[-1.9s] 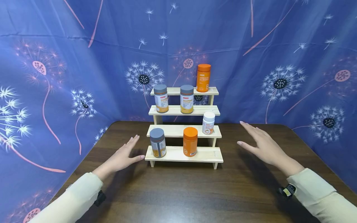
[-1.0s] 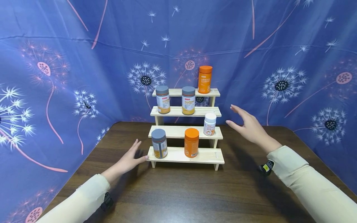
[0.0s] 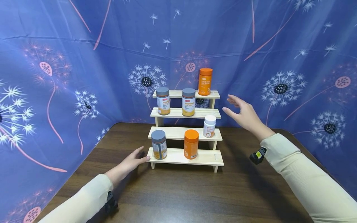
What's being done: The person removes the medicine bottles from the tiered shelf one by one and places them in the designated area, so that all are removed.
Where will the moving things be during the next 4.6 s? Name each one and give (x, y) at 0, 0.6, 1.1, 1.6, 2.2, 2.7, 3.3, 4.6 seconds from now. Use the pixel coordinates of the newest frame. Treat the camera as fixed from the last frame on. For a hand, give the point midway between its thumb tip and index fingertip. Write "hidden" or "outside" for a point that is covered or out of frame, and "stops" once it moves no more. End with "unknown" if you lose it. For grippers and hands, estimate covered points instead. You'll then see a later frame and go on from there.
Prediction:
orange medicine bottle: (205, 82) (205, 82) (205, 82) (205, 82) (205, 82) (205, 82) (205, 82) (214, 80)
right hand: (230, 101) (228, 93) (226, 88) (221, 84) (216, 83) (212, 82) (209, 83) (217, 80)

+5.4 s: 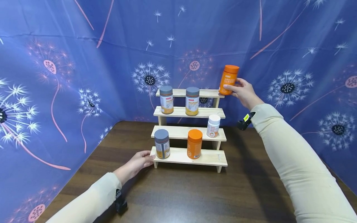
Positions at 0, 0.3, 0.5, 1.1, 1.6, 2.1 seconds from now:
orange medicine bottle: (229, 80) (233, 81) (236, 83) (243, 90) (245, 94) (248, 97)
right hand: (232, 80) (236, 81) (239, 83) (246, 90) (249, 94) (252, 98)

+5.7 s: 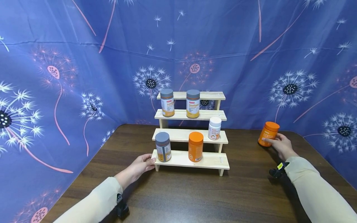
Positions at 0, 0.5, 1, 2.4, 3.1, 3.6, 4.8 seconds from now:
right hand: (276, 135) (275, 137) (276, 135) (282, 116) (280, 105) (269, 102) (246, 105)

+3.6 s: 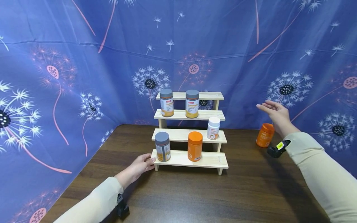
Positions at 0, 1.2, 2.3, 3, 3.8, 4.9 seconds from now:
right hand: (266, 102) (244, 105) (227, 94) (213, 92) (199, 92) (197, 94)

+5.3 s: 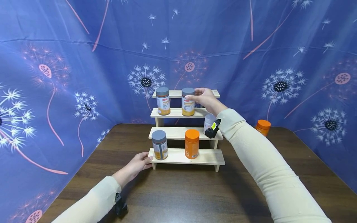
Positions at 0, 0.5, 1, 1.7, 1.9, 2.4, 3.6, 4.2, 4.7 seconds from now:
gray-capped bottle with white and yellow label: (188, 102) (189, 102) (195, 100) (205, 101) (206, 100) (212, 99) (230, 101) (234, 108) (236, 115)
right hand: (193, 92) (194, 92) (201, 90) (210, 89) (212, 89) (218, 88) (236, 90) (241, 98) (242, 107)

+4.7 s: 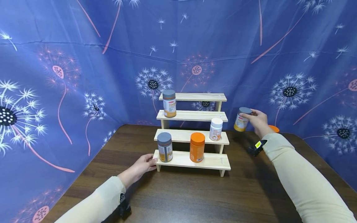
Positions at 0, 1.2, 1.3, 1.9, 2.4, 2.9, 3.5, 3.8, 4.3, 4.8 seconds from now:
gray-capped bottle with white and yellow label: (243, 120) (248, 132) (249, 134) stops
right hand: (249, 111) (257, 124) (258, 125) (259, 127) (259, 125) (261, 121) (259, 113) (258, 112) (257, 107) (254, 100)

